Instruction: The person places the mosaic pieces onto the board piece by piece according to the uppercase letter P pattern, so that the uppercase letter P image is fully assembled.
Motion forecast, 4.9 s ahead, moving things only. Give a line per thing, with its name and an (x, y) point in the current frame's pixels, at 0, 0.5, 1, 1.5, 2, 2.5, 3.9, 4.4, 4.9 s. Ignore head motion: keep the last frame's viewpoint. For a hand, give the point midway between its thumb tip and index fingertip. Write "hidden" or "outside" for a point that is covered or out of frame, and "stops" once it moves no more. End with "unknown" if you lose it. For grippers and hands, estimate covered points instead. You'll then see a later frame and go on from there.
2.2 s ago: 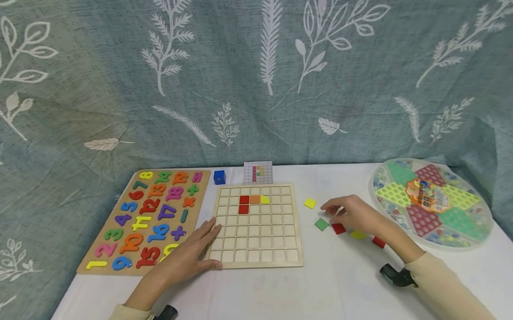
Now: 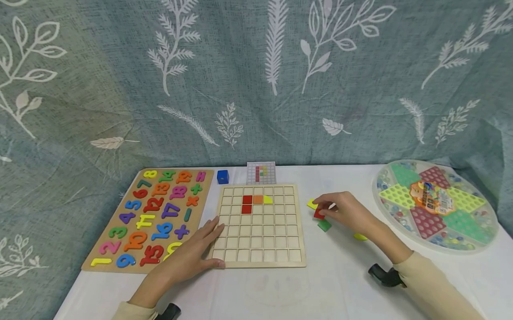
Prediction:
red square tile: (319, 214) (300, 214) (278, 213) (257, 214) (245, 217) stops
right hand: (306, 208) (286, 207) (265, 205) (244, 207) (232, 207) (232, 208) (242, 214) (271, 211) (305, 206)

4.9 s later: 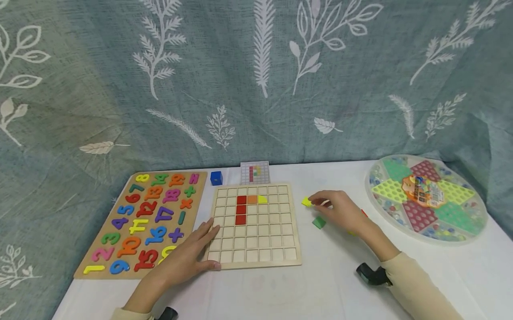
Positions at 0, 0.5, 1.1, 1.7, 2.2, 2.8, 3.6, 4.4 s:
red square tile: (363, 213) (363, 213) (360, 214) (358, 217) (336, 214) (309, 211) (270, 219) (242, 229)
right hand: (300, 204) (334, 204) (344, 211) (339, 208) (321, 206) (295, 203) (255, 211) (227, 222)

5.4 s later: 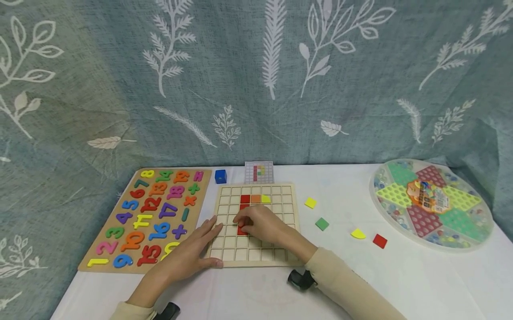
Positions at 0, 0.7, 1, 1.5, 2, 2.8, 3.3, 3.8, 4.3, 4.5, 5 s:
red square tile: (380, 241) (380, 241) (380, 241) (380, 241) (380, 241) (380, 241) (378, 240) (372, 238) (367, 234) (362, 226) (337, 221)
right hand: (229, 224) (236, 222) (248, 220) (276, 214) (305, 213) (352, 226) (358, 235) (352, 231) (349, 224) (345, 219) (322, 214)

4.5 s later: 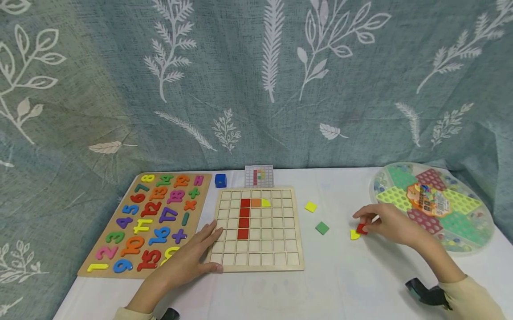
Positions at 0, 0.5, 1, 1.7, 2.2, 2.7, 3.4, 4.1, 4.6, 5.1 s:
red square tile: (362, 228) (337, 224) (311, 226) (271, 229) (252, 233) (242, 242) stops
right hand: (345, 222) (322, 217) (297, 220) (257, 222) (238, 226) (228, 234) (227, 239) (239, 230) (271, 219) (296, 220)

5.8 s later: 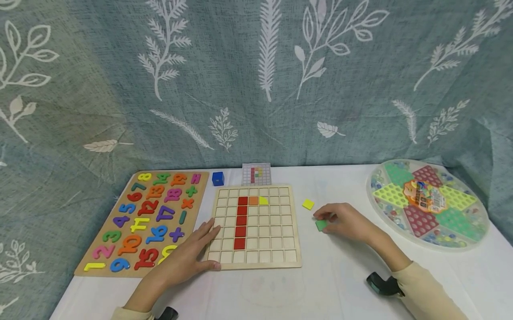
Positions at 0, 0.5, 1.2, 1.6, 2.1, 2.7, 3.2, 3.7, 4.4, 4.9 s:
green square tile: (321, 225) (322, 225) (308, 222) (283, 217) (262, 218) (252, 221) stops
right hand: (307, 222) (307, 218) (294, 214) (269, 209) (250, 210) (238, 213) (240, 212) (240, 213) (261, 214) (296, 212)

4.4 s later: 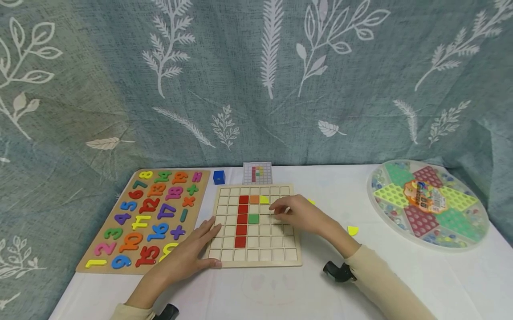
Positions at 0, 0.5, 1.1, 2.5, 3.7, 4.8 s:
yellow quarter-circle tile: (353, 230) (353, 230) (353, 230) (333, 229) (279, 220) (263, 218)
right hand: (262, 212) (297, 210) (325, 218) (316, 221) (263, 213) (247, 211)

